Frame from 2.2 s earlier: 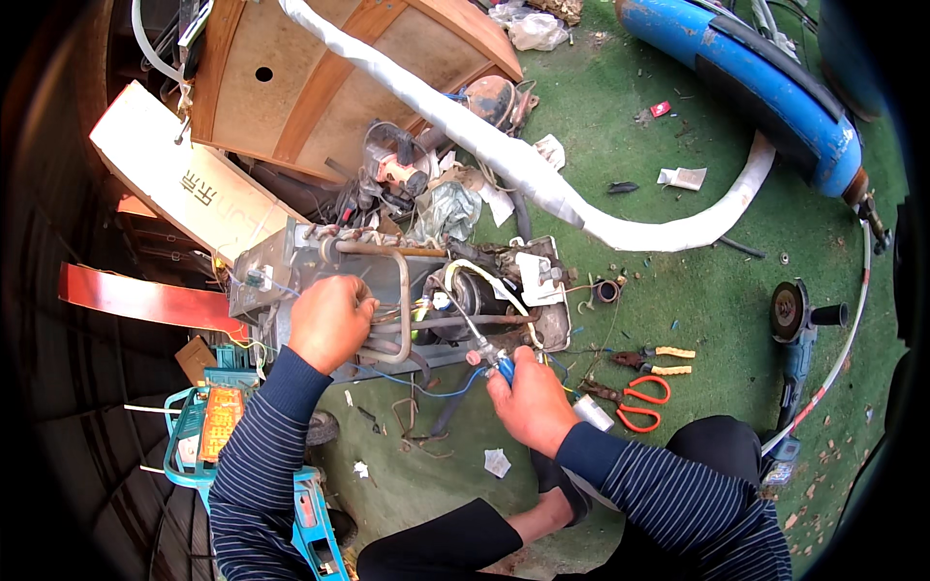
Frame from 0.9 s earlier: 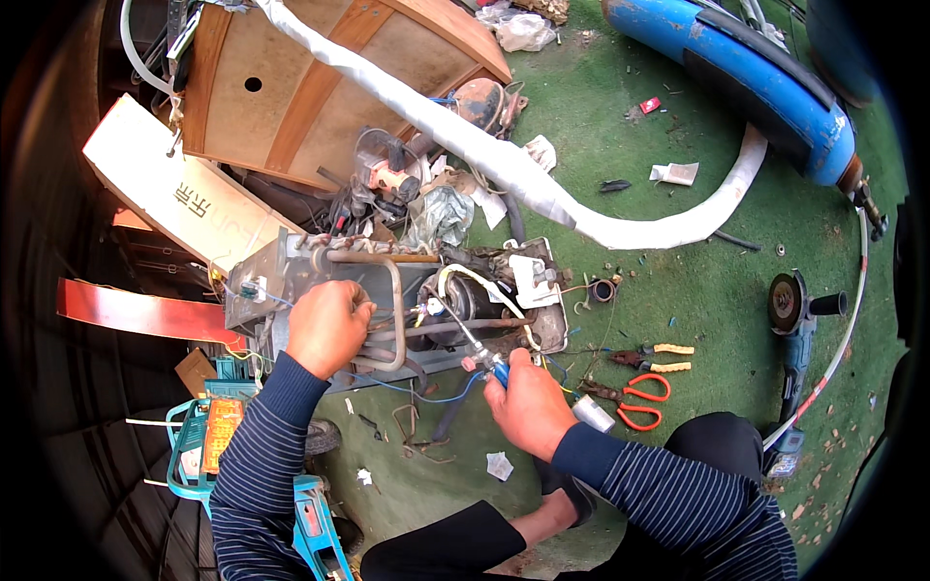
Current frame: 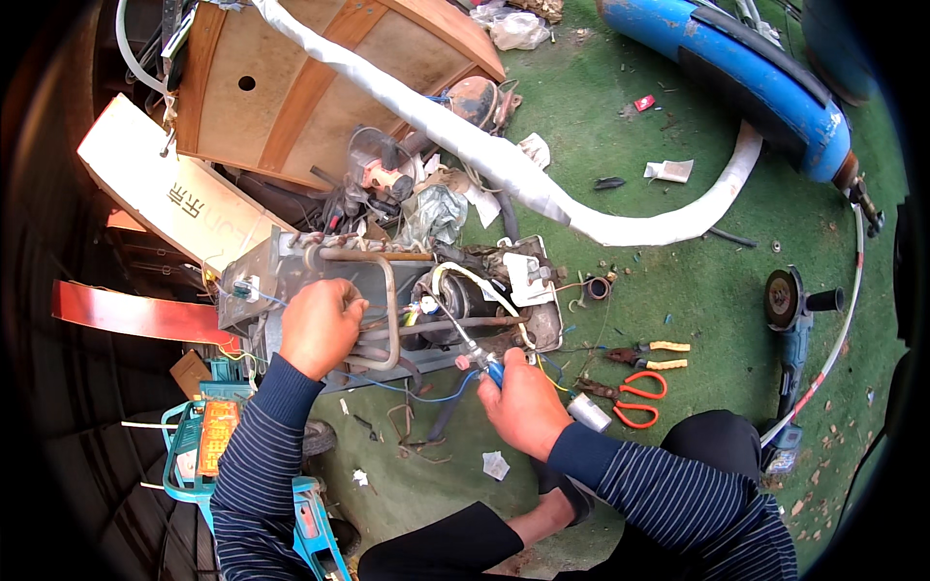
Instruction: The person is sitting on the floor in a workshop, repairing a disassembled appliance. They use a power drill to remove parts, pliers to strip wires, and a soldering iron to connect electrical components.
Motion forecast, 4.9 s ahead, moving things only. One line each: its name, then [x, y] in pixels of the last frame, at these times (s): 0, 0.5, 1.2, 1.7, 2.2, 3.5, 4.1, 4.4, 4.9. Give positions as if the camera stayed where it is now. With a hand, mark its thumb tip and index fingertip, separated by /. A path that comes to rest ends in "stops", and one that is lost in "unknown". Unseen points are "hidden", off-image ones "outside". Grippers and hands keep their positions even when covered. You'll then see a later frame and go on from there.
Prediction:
gas brazing torch with blue handle: [478, 354] [478, 355] [478, 357] [479, 354] [481, 356] [485, 354] [484, 352] [483, 351] [510, 330]
thin brazing rod: [385, 315] [383, 315] [382, 315] [386, 313] [389, 312] [388, 314] [386, 314] [384, 311] [351, 313]
left hand: [362, 305]/[352, 305] [361, 304]/[351, 305] [359, 306]/[349, 307] [363, 311]/[353, 310] [366, 312]/[354, 313] [364, 312]/[357, 315] [364, 313]/[354, 314] [361, 308]/[353, 311] [318, 326]/[313, 332]

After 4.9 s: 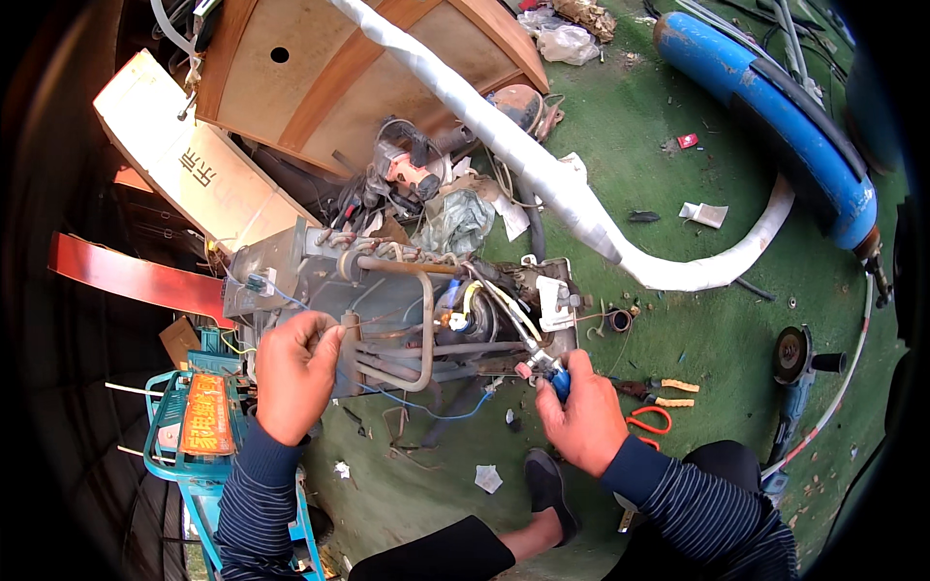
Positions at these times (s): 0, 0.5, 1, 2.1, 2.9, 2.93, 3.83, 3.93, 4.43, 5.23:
gas brazing torch with blue handle: [539, 359] [586, 322] [702, 423] [518, 382] [510, 380] [511, 380] [512, 377] [513, 378] [503, 383] [506, 386]
thin brazing rod: [376, 324] [379, 458] [380, 416] hidden hidden hidden [425, 350] [426, 350] [430, 342] [433, 327]
left hand: [339, 334]/[332, 339] [360, 479]/[365, 484] [382, 436]/[388, 437] [407, 363]/[421, 357] [419, 348]/[431, 335] [419, 349]/[431, 336] [405, 359]/[421, 351] [406, 359]/[421, 350] [410, 352]/[424, 345] [421, 334]/[432, 340]
right hand: [544, 386]/[565, 373] [595, 367]/[588, 316] [680, 466]/[714, 417] [556, 419]/[531, 384] [543, 413]/[516, 378] [545, 412]/[517, 378] [546, 411]/[522, 378] [546, 412]/[523, 378] [532, 416]/[518, 384] [535, 417]/[523, 385]

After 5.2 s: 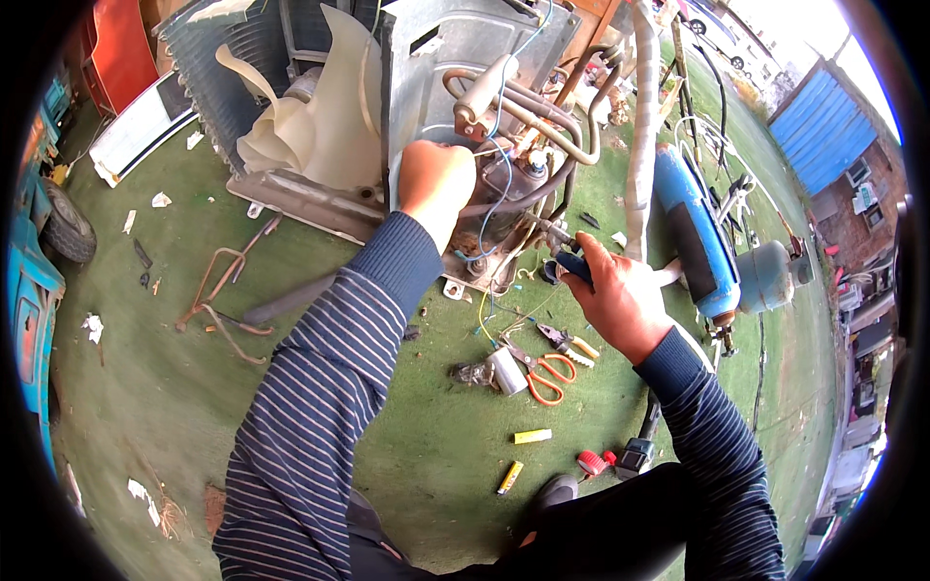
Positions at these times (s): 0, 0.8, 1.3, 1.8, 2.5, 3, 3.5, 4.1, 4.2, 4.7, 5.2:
gas brazing torch with blue handle: [558, 238] [562, 240] [564, 240] [564, 241] [568, 240] [570, 240] [570, 240] [565, 236] [565, 235] [565, 236] [639, 333]
thin brazing rod: [490, 153] [493, 152] [498, 153] [503, 151] [504, 152] [506, 153] [506, 152] [504, 151] [504, 151] [507, 152] [467, 284]
left hand: [466, 150]/[462, 165] [469, 151]/[463, 166] [472, 152]/[464, 164] [475, 152]/[471, 163] [476, 153]/[471, 165] [480, 155]/[474, 165] [478, 152]/[473, 163] [476, 153]/[474, 162] [473, 153]/[472, 161] [477, 150]/[475, 161] [436, 290]/[435, 295]
right hand: [574, 280]/[587, 240] [576, 280]/[589, 239] [577, 283]/[590, 240] [577, 282]/[589, 242] [581, 283]/[595, 241] [584, 284]/[597, 242] [583, 283]/[595, 242] [578, 281]/[590, 239] [577, 280]/[588, 238] [576, 280]/[588, 238] [651, 375]/[665, 317]

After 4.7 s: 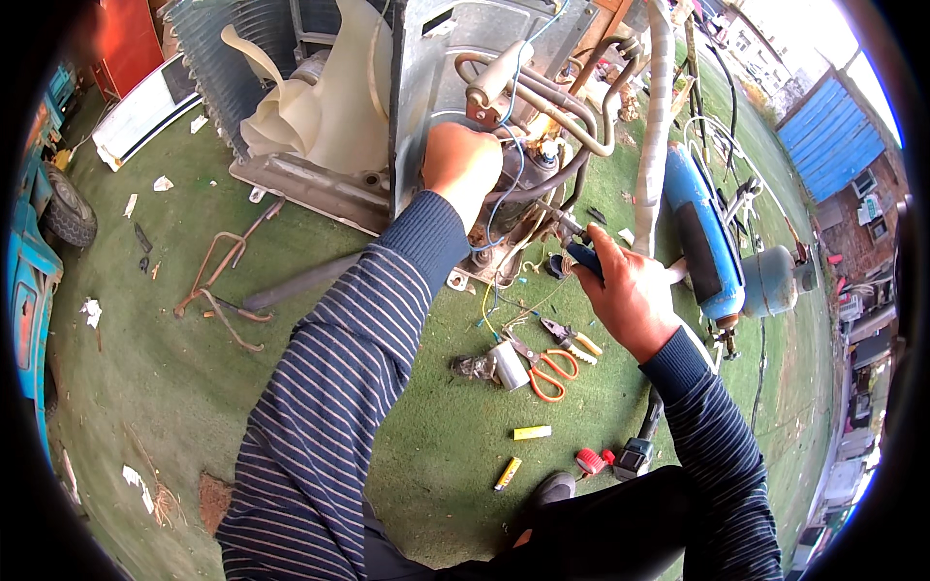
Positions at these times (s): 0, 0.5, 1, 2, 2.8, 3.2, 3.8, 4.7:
gas brazing torch with blue handle: [570, 228] [642, 330] [777, 242] [637, 174] [601, 204] [606, 193] [600, 197] [597, 199]
thin brazing rod: [513, 141] [469, 274] [420, 382] [535, 92] hidden hidden hidden hidden
left hand: [483, 138]/[480, 149] [437, 279]/[435, 283] [368, 418]/[372, 439] [542, 93]/[533, 99] [536, 144]/[524, 142] [533, 132]/[520, 131] [495, 149]/[494, 145] [487, 139]/[486, 150]
right hand: [581, 273]/[593, 231] [653, 373]/[670, 315] [800, 278]/[794, 249] [644, 174]/[656, 189] [619, 205]/[632, 238] [627, 190]/[638, 229] [620, 195]/[630, 233] [617, 198]/[626, 234]

